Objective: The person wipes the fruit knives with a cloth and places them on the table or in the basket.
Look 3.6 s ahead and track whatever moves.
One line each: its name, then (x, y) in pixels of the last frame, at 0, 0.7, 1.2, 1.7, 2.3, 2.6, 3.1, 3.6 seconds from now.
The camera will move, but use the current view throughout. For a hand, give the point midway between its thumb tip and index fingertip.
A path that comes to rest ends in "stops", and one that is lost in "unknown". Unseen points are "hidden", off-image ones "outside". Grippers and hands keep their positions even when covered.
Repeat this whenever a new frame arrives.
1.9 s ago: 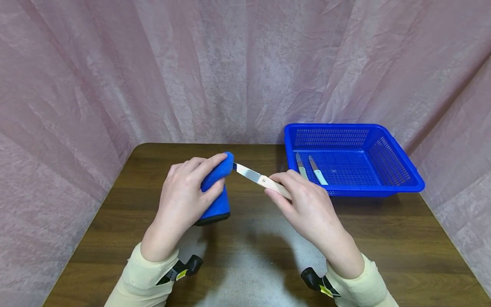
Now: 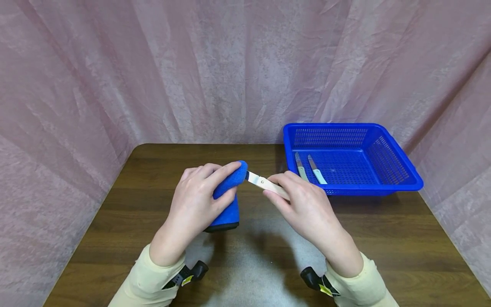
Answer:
blue cloth with black trim: (226, 194) (217, 191) (215, 189) (214, 189) (217, 190) (217, 190) (222, 193) (225, 196)
fruit knife with pale pink handle: (262, 182) (261, 182) (262, 180) (265, 177) (270, 174) (272, 174) (290, 172) (311, 166)
left hand: (235, 174) (226, 169) (222, 167) (221, 166) (225, 168) (227, 169) (231, 172) (235, 176)

